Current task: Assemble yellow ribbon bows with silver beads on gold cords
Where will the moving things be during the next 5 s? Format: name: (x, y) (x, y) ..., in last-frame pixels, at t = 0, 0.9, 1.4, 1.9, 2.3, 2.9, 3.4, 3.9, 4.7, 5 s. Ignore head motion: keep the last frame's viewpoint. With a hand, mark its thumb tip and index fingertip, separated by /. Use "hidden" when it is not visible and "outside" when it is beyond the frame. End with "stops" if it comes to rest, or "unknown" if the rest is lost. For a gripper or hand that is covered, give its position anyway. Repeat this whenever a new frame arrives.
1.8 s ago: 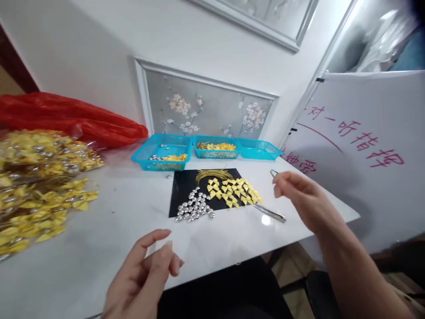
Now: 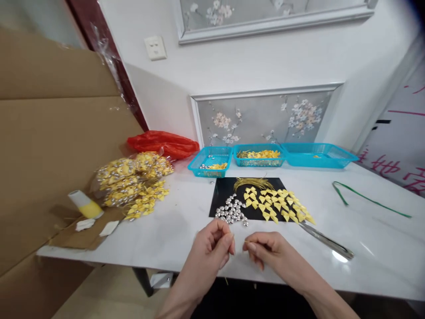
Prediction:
gold cord with needle: (240, 251) (238, 282) (244, 276) (266, 260) (275, 243) (277, 241) (296, 237) (347, 286) (333, 268) (330, 270)
left hand: (239, 230)/(230, 242) (111, 231)/(108, 229) (119, 238)/(113, 227) (205, 240)/(217, 237) (266, 263)/(269, 263) (276, 256)/(269, 266) (273, 229)/(273, 247) (338, 296)/outside (312, 257)/(285, 256) (299, 270)/(280, 267)
right hand: (243, 243)/(246, 259) (233, 253)/(244, 267) (237, 248)/(244, 267) (268, 195)/(275, 214) (287, 182)/(293, 201) (313, 194)/(314, 214) (320, 237)/(323, 261) (360, 239)/(356, 267) (358, 242)/(356, 268) (375, 238)/(372, 262)

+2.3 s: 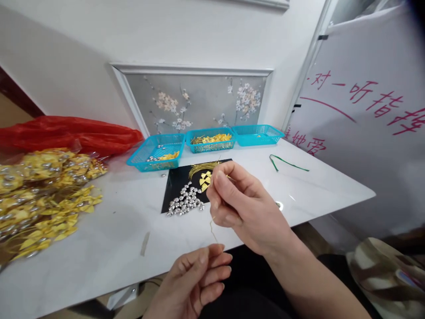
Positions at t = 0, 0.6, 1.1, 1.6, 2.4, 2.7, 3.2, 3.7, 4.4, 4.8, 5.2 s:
gold cord with needle: (213, 232) (218, 228) (236, 217) (270, 244) (261, 234) (261, 236) (269, 230) (291, 230) (258, 248) (235, 261) (225, 228)
yellow ribbon bow: (222, 194) (222, 194) (222, 194) (222, 194) (222, 194) (222, 194) (222, 194) (222, 190) (237, 229) (222, 241) (198, 236)
left hand: (211, 252)/(218, 249) (221, 241)/(216, 253) (216, 218)/(218, 234) (267, 253)/(278, 268) (248, 231)/(228, 238) (240, 246)/(225, 250) (222, 222)/(223, 227) (227, 186)/(224, 179) (238, 222)/(241, 230) (219, 239)/(213, 238) (198, 241)/(194, 228)
right hand: (211, 170)/(219, 189) (240, 177)/(244, 193) (253, 212)/(257, 230) (274, 205)/(274, 228) (275, 208)/(276, 227) (285, 200)/(285, 218) (280, 195)/(278, 208) (298, 200)/(289, 210) (241, 219)/(246, 231) (231, 216)/(230, 243) (234, 229)/(228, 240)

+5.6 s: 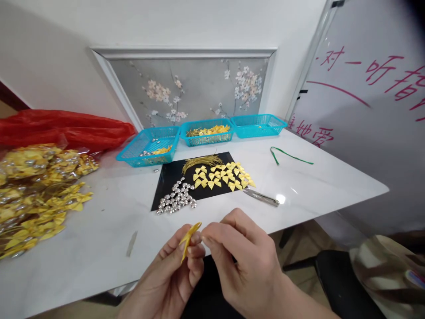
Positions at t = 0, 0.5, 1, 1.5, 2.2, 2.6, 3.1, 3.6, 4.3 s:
gold cord with needle: (201, 236) (201, 236) (202, 237) (207, 240) (220, 272) (222, 274) (209, 265) (198, 268) (221, 240)
yellow ribbon bow: (189, 239) (190, 239) (189, 240) (196, 246) (191, 264) (195, 265) (195, 252) (189, 249) (201, 238)
left hand: (186, 248)/(185, 230) (186, 247)/(186, 232) (187, 247)/(187, 231) (196, 242)/(195, 237) (198, 252)/(202, 250) (198, 254)/(201, 250) (201, 251)/(205, 249) (197, 242)/(198, 246) (202, 232)/(208, 237)
right hand: (216, 235)/(200, 245) (217, 238)/(201, 251) (222, 238)/(205, 246) (220, 238)/(207, 251) (208, 247)/(206, 261) (210, 251)/(206, 261) (220, 240)/(203, 228) (209, 254)/(194, 276) (237, 219)/(233, 231)

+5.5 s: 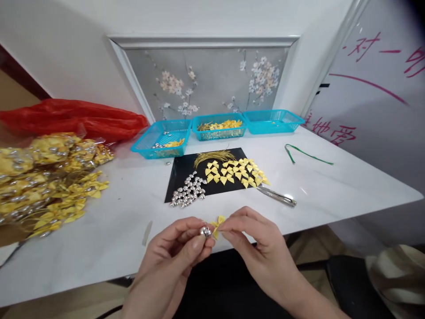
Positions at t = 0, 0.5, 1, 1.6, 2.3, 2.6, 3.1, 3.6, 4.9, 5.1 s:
gold cord with needle: (216, 231) (215, 236) hidden hidden (232, 220) (233, 226) (235, 242) (240, 267) (220, 243) (219, 244)
yellow ribbon bow: (218, 225) (218, 225) (218, 225) (218, 225) (221, 226) (221, 227) (225, 231) (213, 230) (208, 234) (207, 235)
silver bead: (206, 233) (205, 235) (218, 240) (218, 255) (220, 230) (225, 232) (230, 235) (213, 241) (224, 249) (224, 250)
left hand: (207, 232)/(204, 226) (204, 236)/(200, 230) (213, 238)/(194, 211) (221, 251)/(208, 214) (221, 231)/(220, 209) (218, 232)/(216, 220) (226, 231)/(227, 237) (206, 226)/(199, 222) (196, 240)/(190, 233) (195, 242)/(189, 234)
right hand: (225, 230)/(215, 235) (228, 240)/(215, 247) (227, 238)/(220, 243) (218, 248)/(218, 260) (241, 197)/(237, 210) (237, 195)/(234, 204) (234, 193)/(230, 201) (277, 245)/(275, 260) (239, 247)/(218, 245) (238, 246)/(218, 250)

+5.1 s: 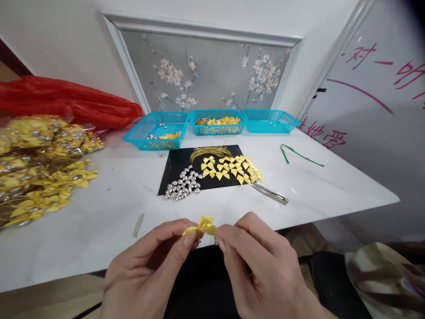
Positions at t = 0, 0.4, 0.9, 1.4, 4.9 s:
gold cord with needle: (214, 236) (210, 234) (209, 238) hidden (198, 243)
yellow ribbon bow: (201, 228) (201, 230) (202, 234) (202, 236) (206, 254)
silver bead: (216, 243) (215, 242) (216, 248) (215, 250) (202, 261)
left hand: (188, 234)/(182, 227) (190, 233)/(187, 231) (192, 234)/(189, 233) (194, 235)/(191, 240) (197, 251)/(201, 254)
right hand: (232, 239)/(212, 242) (230, 240)/(211, 245) (230, 242)/(209, 247) (224, 245)/(201, 247) (225, 226)/(212, 231)

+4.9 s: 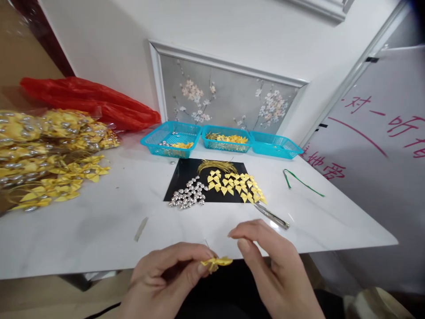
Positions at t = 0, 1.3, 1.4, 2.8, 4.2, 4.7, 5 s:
gold cord with needle: (209, 251) (229, 243) (230, 240) hidden (215, 257) hidden hidden
yellow ribbon bow: (216, 263) (227, 276) (227, 276) (214, 262) (217, 271) (206, 281) (217, 251)
silver bead: (212, 270) (225, 290) (226, 290) (219, 274) (209, 276) (201, 277) hidden
left hand: (207, 260)/(212, 262) (222, 265)/(216, 275) (222, 265)/(217, 274) (227, 281)/(214, 247) (221, 283)/(209, 262) (206, 271)/(214, 249) (201, 244)/(212, 232)

